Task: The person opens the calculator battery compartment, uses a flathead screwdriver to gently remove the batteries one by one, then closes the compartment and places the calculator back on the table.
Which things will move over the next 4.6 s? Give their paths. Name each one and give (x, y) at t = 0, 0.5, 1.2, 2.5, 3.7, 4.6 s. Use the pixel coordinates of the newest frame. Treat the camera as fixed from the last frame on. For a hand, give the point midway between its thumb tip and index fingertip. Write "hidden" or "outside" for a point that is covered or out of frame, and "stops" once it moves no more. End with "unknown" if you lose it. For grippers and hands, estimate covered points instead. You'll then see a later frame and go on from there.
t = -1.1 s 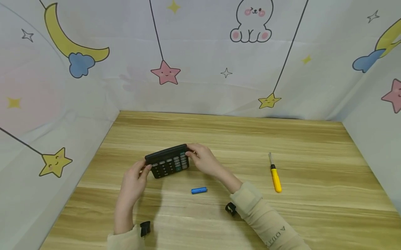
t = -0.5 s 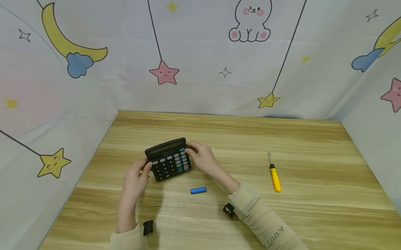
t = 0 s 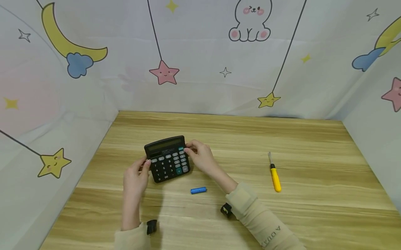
right hand: (182, 147) (182, 148) (180, 147) (181, 152) (182, 155) (182, 155)

